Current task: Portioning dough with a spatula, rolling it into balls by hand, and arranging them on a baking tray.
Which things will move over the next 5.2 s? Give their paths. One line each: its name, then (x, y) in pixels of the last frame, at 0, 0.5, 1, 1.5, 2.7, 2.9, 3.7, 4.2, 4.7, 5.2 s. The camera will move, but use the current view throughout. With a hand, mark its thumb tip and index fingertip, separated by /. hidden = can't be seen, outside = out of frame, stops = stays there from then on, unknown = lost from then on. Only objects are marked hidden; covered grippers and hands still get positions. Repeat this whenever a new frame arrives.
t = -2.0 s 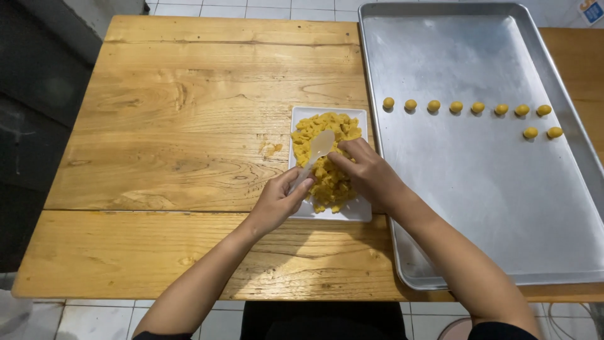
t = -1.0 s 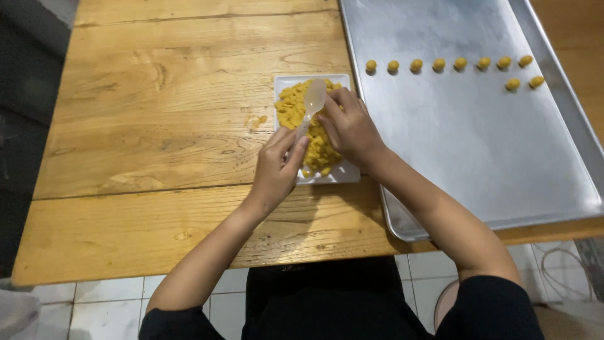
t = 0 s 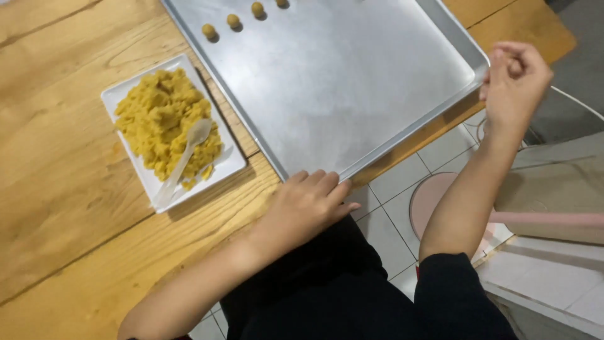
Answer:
metal baking tray: (316, 42) (305, 34) (309, 36) (307, 27) (304, 8) stops
left hand: (358, 203)/(335, 194) (329, 166)/(340, 177) (322, 172)/(333, 182) (306, 185)/(289, 158) (198, 26)/(207, 20) (200, 33)/(207, 26) outside outside outside outside
right hand: (495, 50)/(493, 47) (488, 75)/(486, 75) (488, 86)/(484, 83) (371, 78)/(372, 55) (224, 2)/(218, 7) (221, 9)/(218, 13) outside outside outside outside

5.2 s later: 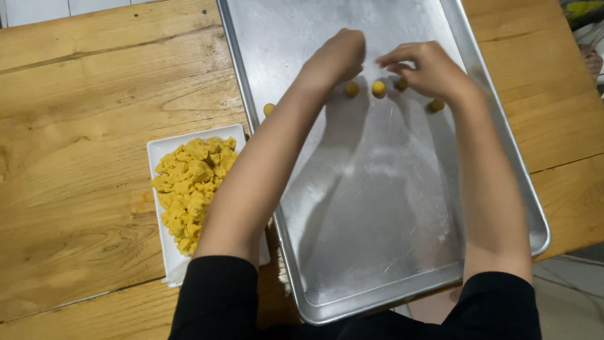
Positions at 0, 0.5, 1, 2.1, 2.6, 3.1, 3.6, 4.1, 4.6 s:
left hand: (349, 65)/(350, 68) (315, 102)/(321, 89) (365, 63)/(372, 58) (413, 51)/(422, 49) (408, 61)/(435, 29) (269, 89)/(287, 82) (261, 115)/(293, 102) (262, 96)/(300, 74) (339, 122)/(351, 119)
right hand: (392, 70)/(377, 65) (359, 92)/(347, 95) (449, 45)/(441, 31) (478, 68)/(464, 56) (472, 68)/(461, 52) (365, 121)/(348, 113) (355, 97)/(339, 90) (443, 70)/(428, 46) (418, 124)/(390, 111)

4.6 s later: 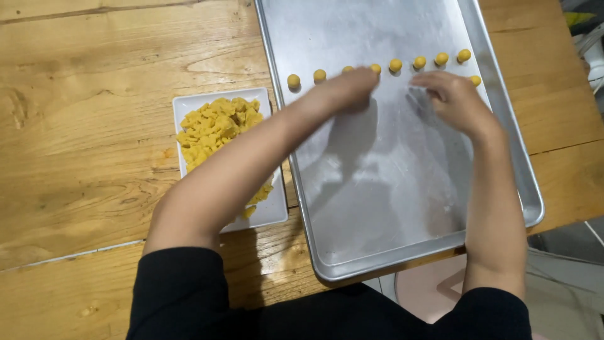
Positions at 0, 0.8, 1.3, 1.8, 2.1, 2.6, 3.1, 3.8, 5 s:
metal baking tray: (394, 93) (394, 93) (394, 93) (394, 93) (395, 97) (410, 101) (445, 90) (457, 90) (467, 93)
left hand: (360, 93)/(370, 91) (366, 99)/(371, 81) (375, 105)/(379, 87) (320, 182)/(336, 193) (249, 163)/(262, 156) (329, 194)/(332, 199) (391, 166)/(391, 181) (448, 188)/(451, 196) (459, 35)/(452, 48)
right hand: (437, 94)/(410, 82) (406, 93)/(394, 81) (401, 90)/(393, 73) (376, 133)/(361, 127) (295, 214)/(308, 185) (345, 238)/(348, 216) (460, 236)/(444, 233) (501, 232)/(496, 202) (510, 81)/(475, 83)

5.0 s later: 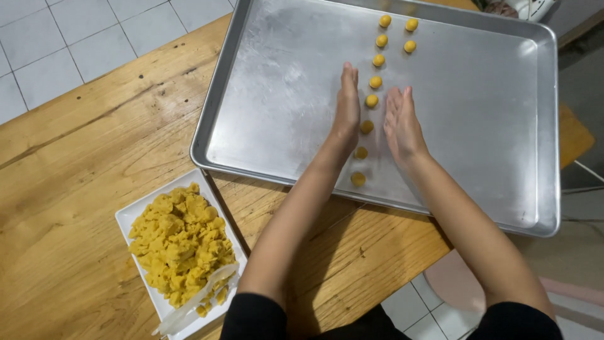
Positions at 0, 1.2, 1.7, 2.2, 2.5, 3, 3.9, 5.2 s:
translucent plastic spoon: (199, 297) (199, 297) (199, 297) (199, 297) (199, 297) (199, 297) (199, 297) (159, 309)
metal baking tray: (382, 106) (382, 106) (382, 106) (377, 118) (380, 126) (363, 148) (313, 219) (306, 200)
left hand: (346, 66)/(356, 68) (368, 132)/(364, 131) (365, 136)/(364, 131) (349, 212)/(352, 216) (346, 216)/(347, 223) (305, 212)/(291, 186) outside/(263, 289) (174, 324)/(166, 318)
right hand: (414, 87)/(393, 89) (393, 146)/(386, 137) (395, 147)/(386, 137) (418, 224)/(417, 218) (443, 225)/(451, 235) (361, 255)/(379, 248) (250, 249)/(264, 241) (246, 240)/(257, 222)

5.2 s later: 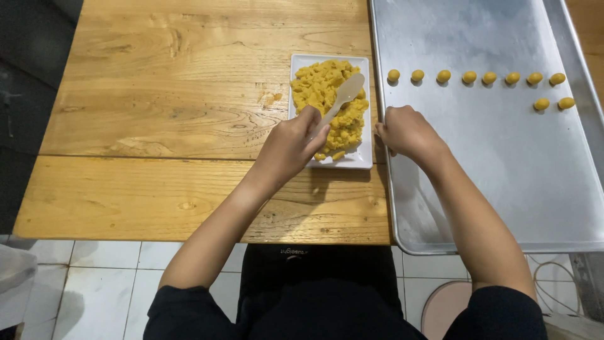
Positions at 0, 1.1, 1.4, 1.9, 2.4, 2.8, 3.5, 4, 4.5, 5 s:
translucent plastic spoon: (333, 110) (327, 107) (322, 106) (322, 107) (327, 127) (325, 130) (333, 137) stops
metal baking tray: (491, 96) (440, 65) stops
small portion of yellow dough: hidden hidden hidden (363, 85) (346, 102) (339, 106) (346, 117) (346, 119) (350, 120) (356, 114)
left hand: (331, 132)/(320, 128) (313, 121)/(321, 109) (308, 123)/(316, 112) (318, 122)/(316, 110) (319, 133)/(322, 125) (319, 134)/(323, 125) (326, 144)/(331, 131) stops
right hand: (383, 128)/(392, 124) (347, 117)/(342, 114) (355, 98)/(350, 81) (362, 89)/(361, 66) (351, 108)/(350, 88) (343, 110)/(337, 99) (342, 119)/(335, 110) (351, 118)/(338, 111) (350, 118)/(338, 110) (346, 130)/(336, 102)

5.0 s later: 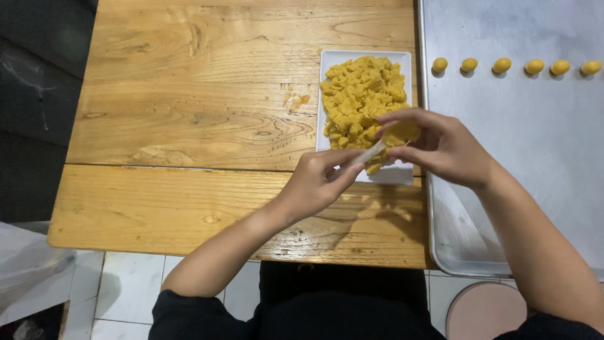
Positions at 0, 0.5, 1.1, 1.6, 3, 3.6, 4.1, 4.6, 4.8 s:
translucent plastic spoon: (369, 154) (371, 156) (364, 144) (363, 142) (370, 148) (354, 129) (363, 146) (373, 150) (375, 114)
small portion of yellow dough: (400, 133) (403, 136) (387, 124) (386, 122) (392, 129) (375, 104) (390, 123) (395, 122) (449, 94)
left hand: (364, 169)/(373, 153) (365, 168)/(372, 152) (358, 159)/(361, 142) (357, 157)/(358, 142) (363, 165)/(370, 147) (347, 148)/(353, 132) (359, 163)/(365, 145) (365, 170)/(371, 150) (363, 137)/(364, 123)
right hand: (388, 152)/(376, 116) (386, 148)/(379, 130) (394, 124)/(395, 103) (413, 101)/(407, 94) (410, 119)/(399, 113) (420, 108)/(400, 85) (383, 137)/(397, 92) (397, 124)/(395, 109) (445, 99)/(456, 63)

